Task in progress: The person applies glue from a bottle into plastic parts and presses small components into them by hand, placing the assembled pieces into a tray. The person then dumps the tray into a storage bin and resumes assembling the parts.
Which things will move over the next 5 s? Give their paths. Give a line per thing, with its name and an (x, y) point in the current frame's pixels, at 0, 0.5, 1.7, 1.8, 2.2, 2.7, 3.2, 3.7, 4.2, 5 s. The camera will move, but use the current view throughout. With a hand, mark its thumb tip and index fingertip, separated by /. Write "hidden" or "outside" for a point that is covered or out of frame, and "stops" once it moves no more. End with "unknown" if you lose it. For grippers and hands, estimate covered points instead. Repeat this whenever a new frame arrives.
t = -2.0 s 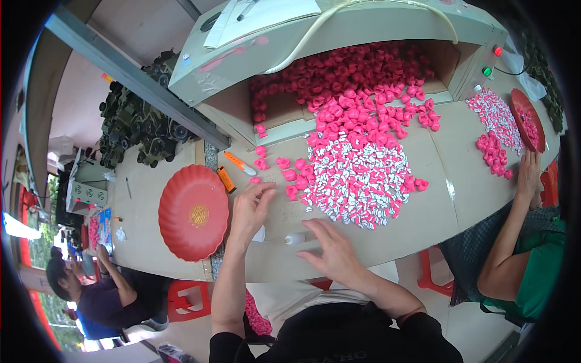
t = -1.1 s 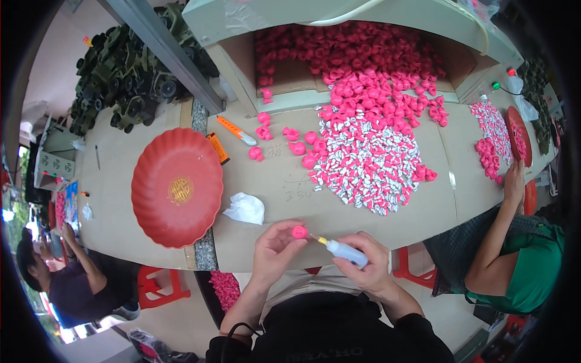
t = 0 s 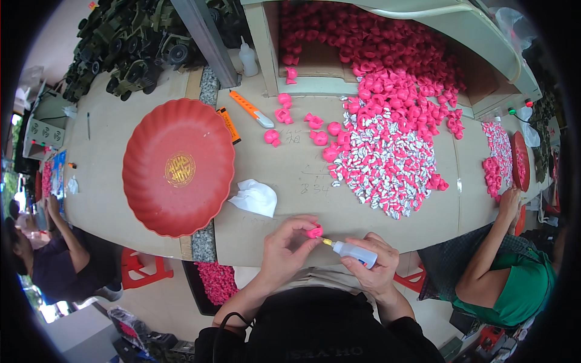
small glue bottle with yellow nozzle: (355, 253) (354, 253) (364, 248) (365, 238) (316, 214) stops
pink plastic shell part: (314, 232) (313, 231) (311, 229) (309, 232) (300, 243) (318, 243) (329, 248) (332, 250) (334, 253) (329, 257)
tiny pink and white insert: hidden hidden hidden hidden hidden (353, 207) (334, 242) (336, 245) (339, 251) (333, 255)
left hand: (318, 240)/(314, 227) (317, 239)/(313, 226) (314, 236)/(310, 225) (313, 240)/(308, 228) (305, 251)/(299, 236) (320, 253)/(317, 236) (330, 256)/(326, 239) (331, 257)/(329, 242) (330, 257)/(332, 246) (325, 261)/(328, 253)
right hand: (339, 258)/(348, 238) (341, 259)/(348, 238) (346, 254)/(355, 233) (346, 248)/(355, 224) (317, 226)/(324, 205) (357, 214)/(360, 204) (338, 247)/(338, 240) (339, 248)/(342, 241) (342, 256)/(343, 244) (334, 259)/(335, 252)

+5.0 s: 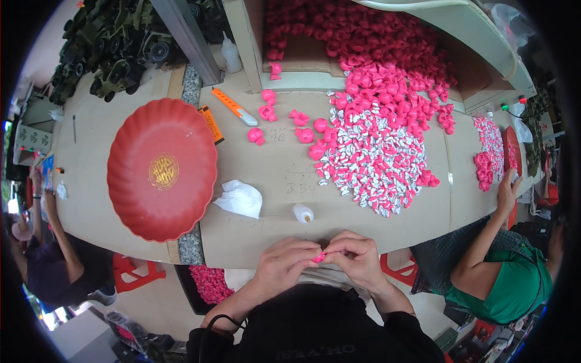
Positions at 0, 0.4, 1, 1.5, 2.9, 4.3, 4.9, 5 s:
small glue bottle with yellow nozzle: (303, 213) (303, 213) (345, 223) (351, 249) (344, 249) (306, 216) stops
pink plastic shell part: (319, 257) (202, 191) (186, 139) stops
pink plastic shell part: (316, 152) (316, 152) (311, 160) (300, 227) (298, 226) (308, 244) (316, 250) (316, 250)
left hand: (315, 261)/(318, 253) (218, 201)/(205, 186) (302, 169)/(308, 154) (306, 237)/(303, 219) (307, 236)/(297, 225) (313, 253)/(304, 236) (319, 255)/(318, 244) (319, 255)/(318, 244)
right hand: (323, 258)/(324, 252) (316, 239)/(322, 221) (331, 234)/(341, 209) (336, 258)/(347, 234) (332, 256)/(338, 234) (328, 244)/(330, 238) (324, 251)/(324, 246) (325, 250)/(324, 246)

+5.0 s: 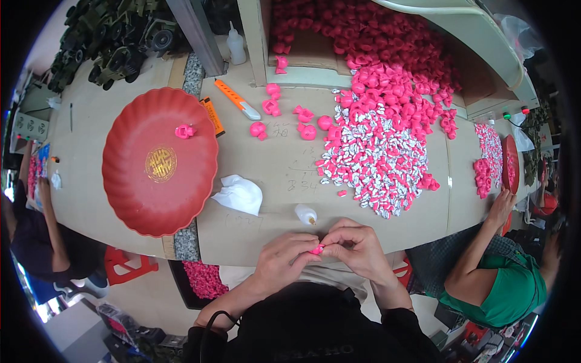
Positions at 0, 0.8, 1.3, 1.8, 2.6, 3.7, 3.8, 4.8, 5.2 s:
small glue bottle with yellow nozzle: (306, 214) (306, 214) (306, 214) (303, 218) (351, 231) (348, 250) (348, 251) (347, 250) (345, 227)
pink plastic shell part: (316, 250) (318, 254) (316, 256) (196, 145) stops
pink plastic shell part: (258, 130) (258, 130) (258, 130) (258, 130) (299, 153) (304, 231) (304, 231) (302, 230) (299, 232)
left hand: (317, 254)/(316, 243) (315, 258)/(316, 248) (309, 255)/(310, 248) (248, 147)/(239, 131) (293, 163)/(301, 137) (305, 239)/(306, 224) (305, 239)/(305, 224) (304, 238)/(303, 224) (301, 241)/(300, 229)
right hand: (323, 250)/(323, 245) (324, 254)/(323, 250) (321, 257)/(322, 249) (298, 229)/(305, 206) (338, 238)/(346, 217) (335, 259)/(344, 236) (334, 259)/(343, 237) (335, 257)/(341, 237) (331, 238)/(339, 216)

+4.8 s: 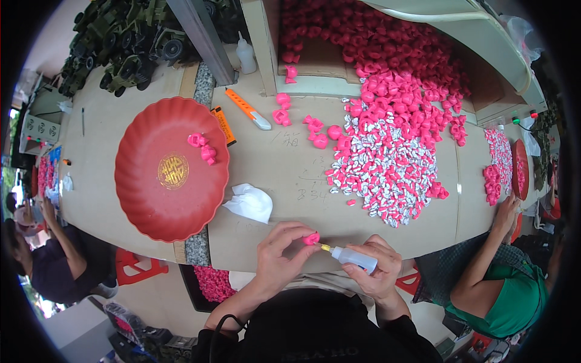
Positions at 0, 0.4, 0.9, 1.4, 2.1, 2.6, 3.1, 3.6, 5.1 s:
small glue bottle with yellow nozzle: (354, 259) (353, 237) (322, 227) (322, 226) (322, 226) (322, 226) (322, 226) (322, 226) (329, 229)
pink plastic shell part: (310, 238) (308, 240) (300, 244) (311, 253) (317, 256) (321, 263) (321, 263) (320, 262) (211, 179)
tiny pink and white insert: (350, 202) (350, 202) (350, 202) (339, 233) (323, 251) (325, 261) (325, 262) (325, 261) hidden
left hand: (313, 246)/(311, 233) (309, 248)/(309, 237) (306, 251)/(302, 240) (313, 259)/(309, 244) (318, 263)/(316, 247) (320, 268)/(323, 255) (318, 265)/(322, 254) (318, 264)/(322, 253) (230, 203)/(222, 188)
right hand: (342, 266)/(349, 245) (339, 246)/(348, 224) (323, 237)/(330, 217) (342, 237)/(343, 227) (328, 265)/(327, 253) (327, 267)/(328, 258) (325, 265)/(329, 260) (328, 263)/(329, 260) (323, 234)/(328, 217)

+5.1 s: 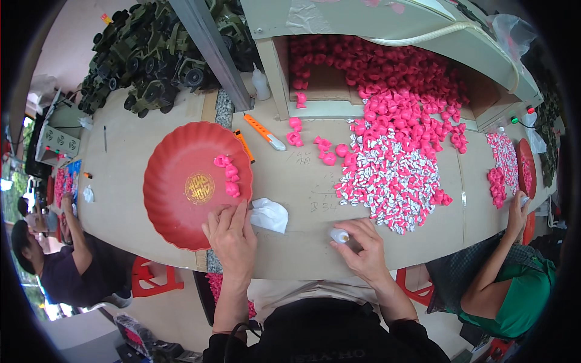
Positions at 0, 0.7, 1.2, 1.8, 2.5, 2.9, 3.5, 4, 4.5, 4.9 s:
small glue bottle with yellow nozzle: (340, 236) (350, 241) (348, 245) (344, 244) (344, 248) (344, 243) (343, 240) (347, 236) (362, 235) (352, 240)
red scalloped tray: (198, 185) (233, 166) (212, 185) stops
pink plastic shell part: hidden hidden hidden hidden hidden hidden hidden hidden (310, 222) (328, 243)
bunch of pink plastic parts: hidden hidden hidden hidden hidden (336, 94) (319, 108) (321, 125) stops
left hand: (249, 215)/(242, 202) (304, 194)/(307, 167) (275, 188)/(281, 172) (307, 137)/(302, 126) (380, 60)/(375, 44) (361, 72)/(355, 65) (325, 147)/(326, 133) (326, 196)/(327, 169) (316, 229)/(312, 205) (333, 251)/(331, 227)
right hand: (334, 243)/(338, 226) (344, 248)/(349, 232) (341, 253)/(347, 234) (340, 250)/(343, 235) (339, 253)/(342, 238) (340, 253)/(343, 235) (338, 250)/(343, 233) (342, 246)/(346, 229) (352, 242)/(356, 227) (342, 249)/(348, 229)

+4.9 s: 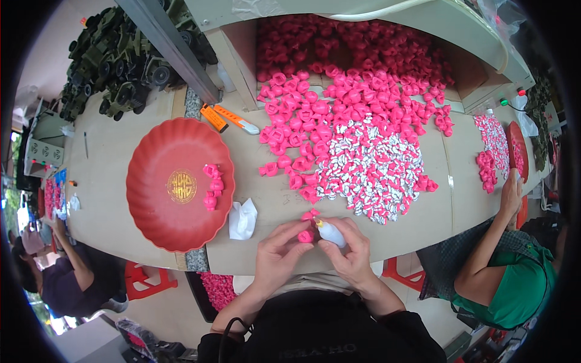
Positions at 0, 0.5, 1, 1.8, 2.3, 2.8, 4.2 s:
small glue bottle with yellow nozzle: (330, 233) (350, 259) (348, 259) (357, 252) (320, 227) stops
pink plastic shell part: (306, 237) (306, 241) (306, 242) (303, 240) (301, 250) (312, 257) (321, 255)
left hand: (312, 246)/(307, 220) (317, 248)/(308, 233) (315, 248)/(307, 234) (310, 244)/(305, 235) (307, 258)/(302, 242) (317, 266)/(312, 247) (322, 264)/(321, 247)
right hand: (321, 243)/(325, 222) (336, 266)/(345, 246) (335, 265)/(342, 248) (343, 261)/(349, 242) (321, 237)/(326, 219) (351, 226)/(352, 215) (356, 229)/(355, 220)

